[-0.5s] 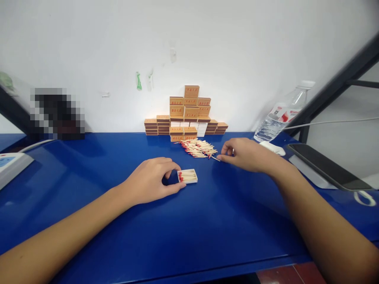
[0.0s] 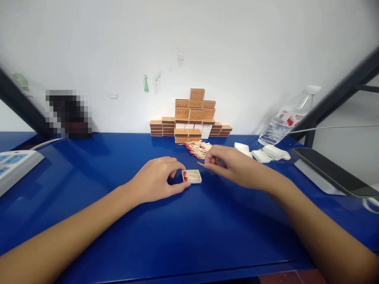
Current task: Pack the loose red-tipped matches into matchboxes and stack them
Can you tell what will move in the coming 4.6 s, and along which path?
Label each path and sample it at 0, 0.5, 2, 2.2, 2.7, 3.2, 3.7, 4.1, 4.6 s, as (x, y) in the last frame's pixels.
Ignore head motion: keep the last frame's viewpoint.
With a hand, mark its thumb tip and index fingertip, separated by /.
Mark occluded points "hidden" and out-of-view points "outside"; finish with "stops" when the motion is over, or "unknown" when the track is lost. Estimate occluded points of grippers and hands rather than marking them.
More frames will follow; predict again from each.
red-tipped match: (203, 165) (193, 176) hidden hidden hidden hidden hidden hidden hidden
red-tipped match: hidden hidden (217, 150) (210, 153) (191, 174) (192, 176) hidden hidden hidden
right hand: (206, 164)/(210, 168) (200, 175)/(203, 179) (220, 151)/(221, 153) (212, 154)/(214, 156) (197, 174)/(196, 175) (197, 175)/(196, 177) (197, 174)/(199, 177) (194, 176)/(197, 179) (196, 176)/(196, 178)

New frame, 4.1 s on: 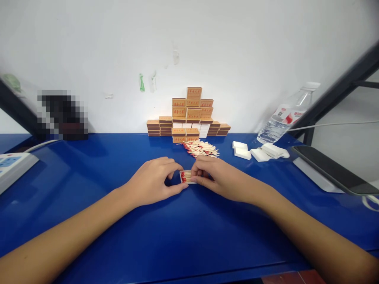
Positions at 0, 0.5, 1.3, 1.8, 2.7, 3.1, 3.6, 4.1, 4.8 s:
red-tipped match: hidden hidden (215, 157) (215, 158) (204, 158) (189, 177) hidden hidden hidden
right hand: (192, 177)/(195, 180) (194, 176)/(194, 179) (221, 155)/(220, 156) (218, 156)/(221, 160) (212, 156)/(215, 159) (195, 176)/(196, 178) (195, 177)/(196, 180) (195, 170)/(197, 174) (196, 173)/(194, 176)

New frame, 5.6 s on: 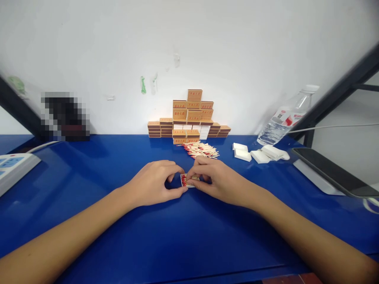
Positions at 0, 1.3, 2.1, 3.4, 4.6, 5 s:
white matchbox tray with matches: (187, 181) (185, 170) (183, 158) (182, 156) (184, 161) hidden
brown matchbox sleeve: (225, 128) (226, 126) (199, 151) (198, 152) (189, 160) (152, 122)
left hand: (185, 188)/(183, 180) (181, 177)/(178, 171) (179, 168)/(179, 156) (179, 163)/(177, 150) (186, 168)/(186, 152) (153, 128)/(156, 124)
right hand: (190, 181)/(189, 183) (229, 125)/(235, 129) (203, 148)/(209, 157) (204, 151)/(198, 146) (188, 170)/(187, 148) (196, 158)/(193, 142)

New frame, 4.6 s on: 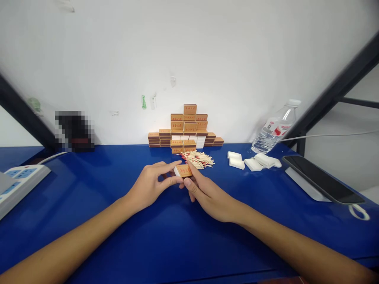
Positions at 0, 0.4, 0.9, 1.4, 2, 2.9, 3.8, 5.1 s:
brown matchbox sleeve: (185, 170) (153, 135) (152, 132) stops
white matchbox tray: (237, 163) (237, 163) (237, 163) (237, 163) (223, 167) (187, 185) stops
small bunch of red-tipped matches: hidden hidden hidden hidden hidden (197, 167) (195, 171) (189, 184)
left hand: (182, 178)/(183, 162) (153, 140)/(156, 136) (151, 136)/(148, 133) (152, 135)/(149, 136) (175, 174)/(173, 170) (183, 190)/(182, 181) stops
right hand: (184, 179)/(184, 158) (192, 168)/(190, 152) (195, 165)/(191, 169) (205, 157)/(206, 163) (227, 173)/(226, 175) (196, 170)/(200, 169) (199, 169)/(204, 174) (194, 180)/(194, 184)

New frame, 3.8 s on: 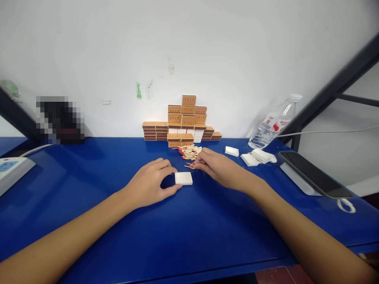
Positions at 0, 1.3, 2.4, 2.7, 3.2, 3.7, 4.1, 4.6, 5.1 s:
white matchbox tray: (184, 178) (184, 180) (186, 183) stops
small bunch of red-tipped matches: (191, 166) (185, 179) (184, 187) stops
few red-tipped matches: hidden hidden hidden hidden (192, 167) (195, 168) (194, 169) (197, 170) (199, 171)
left hand: (179, 184)/(177, 174) (181, 186)/(178, 176) (185, 191)/(180, 182) (184, 190)/(180, 182) (183, 191)/(182, 182) (183, 190)/(181, 181) stops
right hand: (196, 164)/(200, 168) (190, 174)/(190, 179) (188, 190)/(187, 192) (186, 186)/(189, 188) (199, 168)/(200, 165) (199, 166)/(203, 170) (198, 166)/(202, 172) (203, 166)/(203, 167) (202, 168)/(204, 173)

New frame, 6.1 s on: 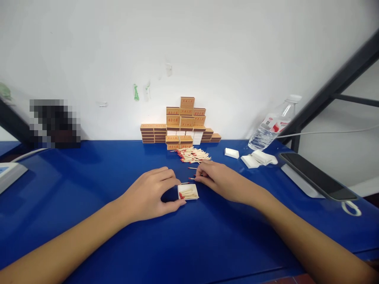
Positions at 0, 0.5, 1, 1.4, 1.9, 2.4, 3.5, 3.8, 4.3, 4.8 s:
white matchbox tray: (188, 192) (188, 192) (187, 190) (185, 185) (179, 178) (174, 165) (182, 181) (183, 183) (187, 188) (184, 184)
red-tipped match: (193, 168) (193, 168) (193, 169) (185, 182) hidden hidden hidden hidden hidden hidden
left hand: (184, 200)/(183, 188) (184, 200)/(183, 188) (184, 199)/(182, 188) (182, 192)/(178, 182) (176, 183)/(174, 173) (172, 170)/(167, 165) (179, 188)/(176, 179) (181, 190)/(178, 180) stops
right hand: (198, 176)/(200, 180) (200, 171)/(203, 175) (196, 168)/(199, 170) (190, 176)/(192, 180) (188, 177)/(188, 179) (180, 188)/(183, 189) (188, 180)/(187, 182) (189, 181)/(190, 185) (203, 162)/(202, 162) (202, 165)/(206, 164)

